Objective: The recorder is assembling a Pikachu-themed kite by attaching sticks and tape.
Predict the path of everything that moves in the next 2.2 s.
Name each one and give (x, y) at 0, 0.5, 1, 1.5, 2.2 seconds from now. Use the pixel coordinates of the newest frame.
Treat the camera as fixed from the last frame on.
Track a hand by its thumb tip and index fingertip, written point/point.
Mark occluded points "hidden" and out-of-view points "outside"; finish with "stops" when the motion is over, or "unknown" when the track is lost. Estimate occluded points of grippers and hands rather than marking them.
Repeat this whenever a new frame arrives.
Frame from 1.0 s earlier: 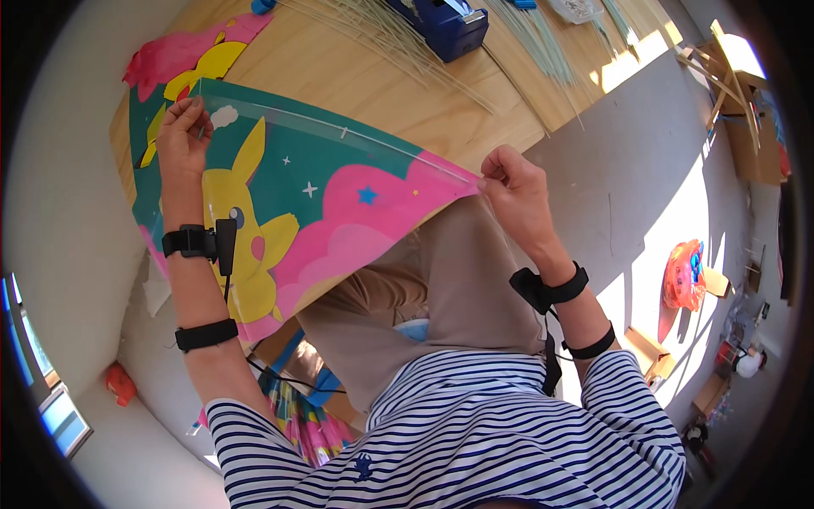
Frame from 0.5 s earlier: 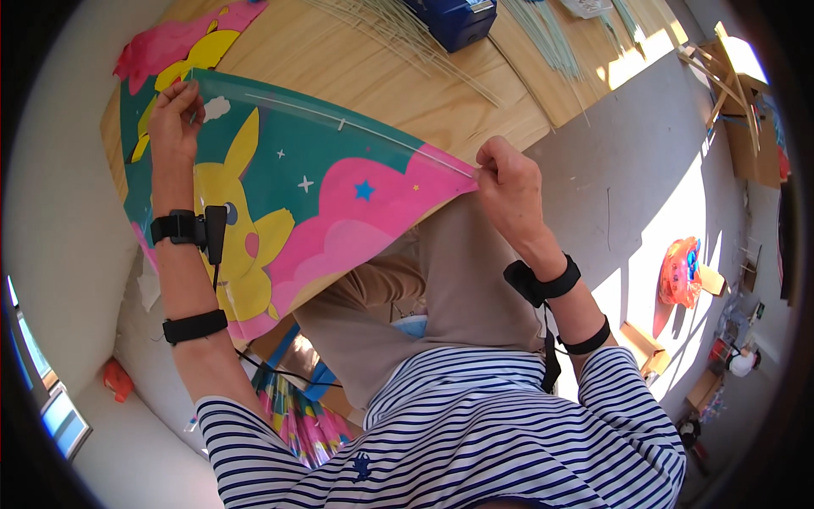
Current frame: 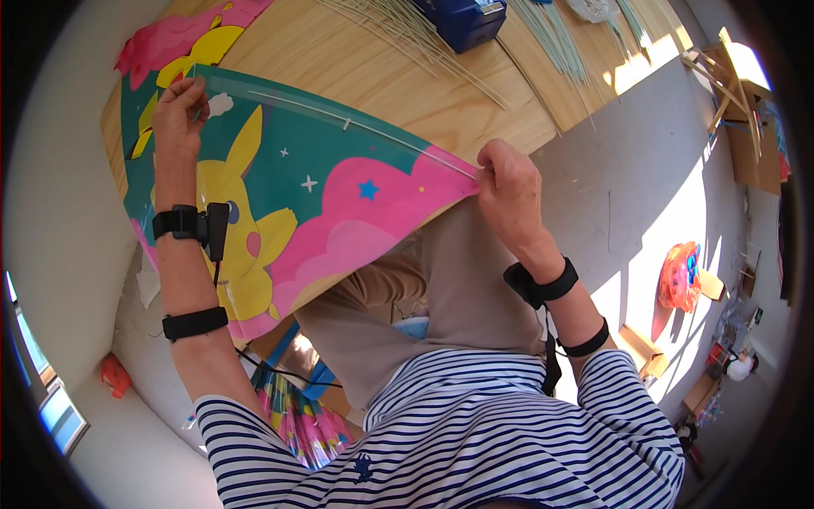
left hand: (200, 81)/(191, 81) (208, 83)/(199, 84) (220, 86)/(213, 89) (226, 84)/(221, 85) (229, 76)/(224, 77)
right hand: (489, 167)/(490, 162) (487, 168)/(485, 164) (485, 174)/(484, 170) (487, 176)/(484, 172) (478, 183)/(453, 161)

